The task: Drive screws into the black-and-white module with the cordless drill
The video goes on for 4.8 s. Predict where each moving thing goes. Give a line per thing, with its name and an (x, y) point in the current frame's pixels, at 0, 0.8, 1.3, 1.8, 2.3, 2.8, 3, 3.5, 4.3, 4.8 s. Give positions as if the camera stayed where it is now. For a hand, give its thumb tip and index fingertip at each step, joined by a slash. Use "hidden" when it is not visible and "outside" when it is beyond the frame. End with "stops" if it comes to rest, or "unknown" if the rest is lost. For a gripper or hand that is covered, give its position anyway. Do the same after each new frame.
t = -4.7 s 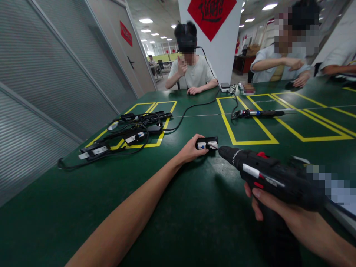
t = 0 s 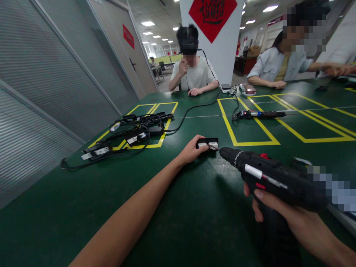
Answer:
right hand: (257, 188)/(253, 195) (255, 187)/(251, 195) (254, 188)/(250, 202) (256, 187)/(248, 191) (257, 185)/(252, 192) (256, 185)/(251, 193) (257, 185)/(252, 194) (256, 184)/(250, 193) stops

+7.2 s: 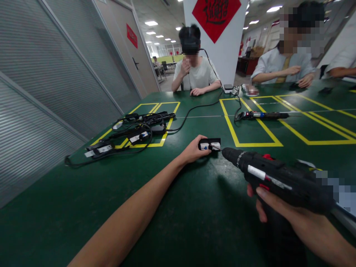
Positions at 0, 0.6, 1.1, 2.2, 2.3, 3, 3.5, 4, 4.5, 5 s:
right hand: (259, 190)/(251, 200) (257, 188)/(251, 199) (261, 189)/(253, 195) (262, 187)/(253, 193) stops

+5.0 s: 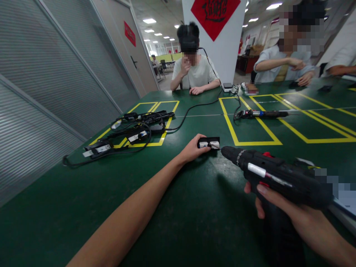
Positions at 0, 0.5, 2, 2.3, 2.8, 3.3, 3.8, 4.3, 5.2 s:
right hand: (262, 186)/(253, 189) (261, 186)/(252, 189) (260, 187)/(252, 192) (259, 188)/(252, 197) (259, 187)/(251, 196) (259, 188)/(252, 201) (258, 189)/(248, 197) (260, 190)/(250, 198) (259, 187)/(251, 195)

